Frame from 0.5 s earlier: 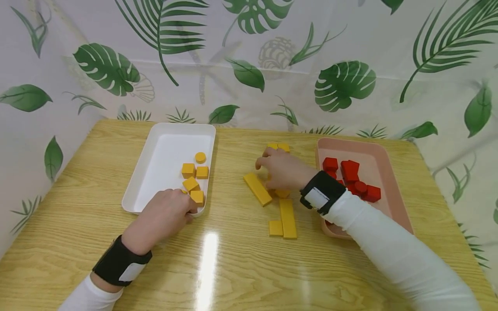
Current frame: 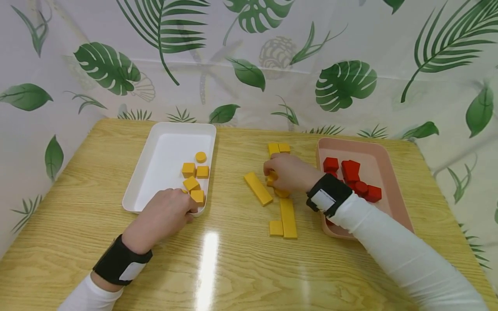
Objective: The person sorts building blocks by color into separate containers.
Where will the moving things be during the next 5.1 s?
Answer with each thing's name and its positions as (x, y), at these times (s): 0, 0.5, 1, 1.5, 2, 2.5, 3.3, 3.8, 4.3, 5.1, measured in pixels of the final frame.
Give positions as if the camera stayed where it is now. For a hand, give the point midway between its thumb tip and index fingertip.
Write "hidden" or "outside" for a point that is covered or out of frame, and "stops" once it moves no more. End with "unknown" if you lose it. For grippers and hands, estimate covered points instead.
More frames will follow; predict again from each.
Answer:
white tray: (171, 167) (173, 167) (173, 166) (173, 166) (173, 166) (173, 166) (180, 169) (201, 175) stops
yellow cube: (198, 198) (198, 198) (198, 198) (198, 198) (198, 198) (198, 198) (206, 199) (230, 208) stops
yellow cube: (272, 179) (231, 169) (176, 175) (173, 182) (177, 180) (177, 180) (183, 183) (206, 189) stops
long yellow bar: (258, 188) (258, 188) (258, 188) (258, 188) (258, 188) (258, 188) (235, 163) (190, 164) (196, 175) (205, 174)
left hand: (203, 212) (206, 212) (205, 210) (202, 210) (207, 211) (207, 212) (211, 215) (229, 221) (233, 224) (234, 224)
right hand: (273, 179) (238, 171) (188, 174) (190, 180) (203, 159) (246, 173) (239, 165) (198, 163) (203, 171) (247, 144)

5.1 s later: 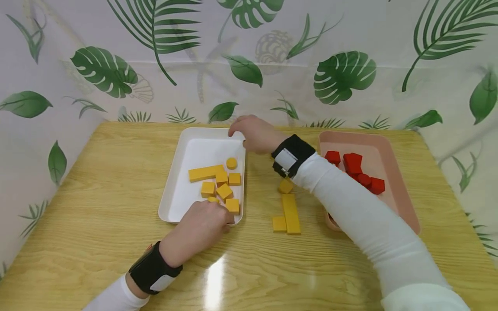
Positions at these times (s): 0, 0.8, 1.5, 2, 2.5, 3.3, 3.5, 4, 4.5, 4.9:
yellow rectangular block: hidden (269, 147) (239, 137) (217, 155) (215, 158) (218, 154) stops
small yellow square block: (284, 143) (284, 143) (284, 143) (284, 143) (284, 143) (281, 140) (280, 140) (273, 138) (229, 145) (228, 152)
right hand: (246, 142) (273, 153) (243, 143) (224, 157) (221, 160) (275, 137) (282, 143) (275, 141) (237, 150) (237, 154)

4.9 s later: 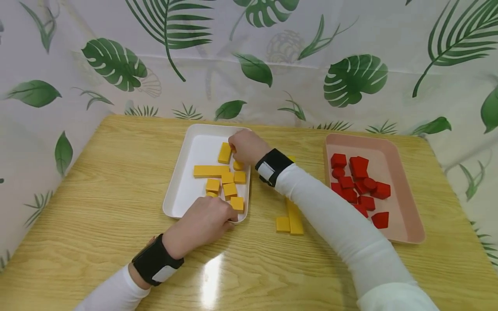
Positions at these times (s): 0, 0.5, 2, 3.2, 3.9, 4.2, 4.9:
yellow rectangular block: hidden hidden (288, 170) (236, 173) (240, 168) stops
small yellow square block: (290, 187) (290, 187) (290, 187) (290, 187) (290, 187) (283, 183) (275, 176)
right hand: (242, 153) (252, 154) (292, 172) (244, 173) (274, 168) (283, 183) (276, 180)

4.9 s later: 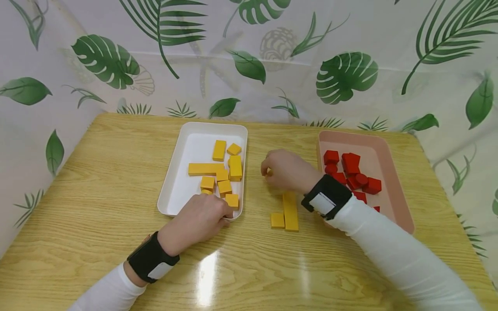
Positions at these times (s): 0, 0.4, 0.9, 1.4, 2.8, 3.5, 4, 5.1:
small yellow square block: (269, 173) (235, 175) (228, 185) (233, 185) (233, 185) hidden hidden hidden
small yellow square block: (277, 220) (277, 220) (277, 220) (277, 220) (266, 215) (230, 187) (233, 186) (234, 185)
right hand: (270, 176) (241, 179) (238, 183) (243, 181) (269, 212) (239, 185) (240, 186) (287, 215)

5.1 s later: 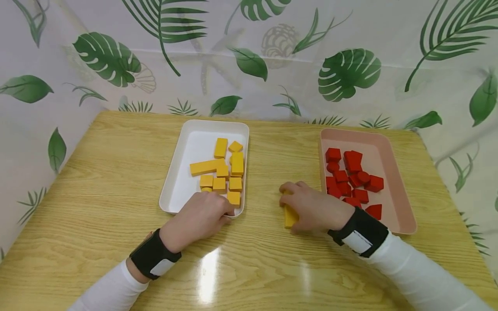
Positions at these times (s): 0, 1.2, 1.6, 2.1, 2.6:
long yellow bar: (289, 213) (192, 186) (195, 190) stops
right hand: (289, 213) (197, 188) (204, 187) (203, 186) unknown

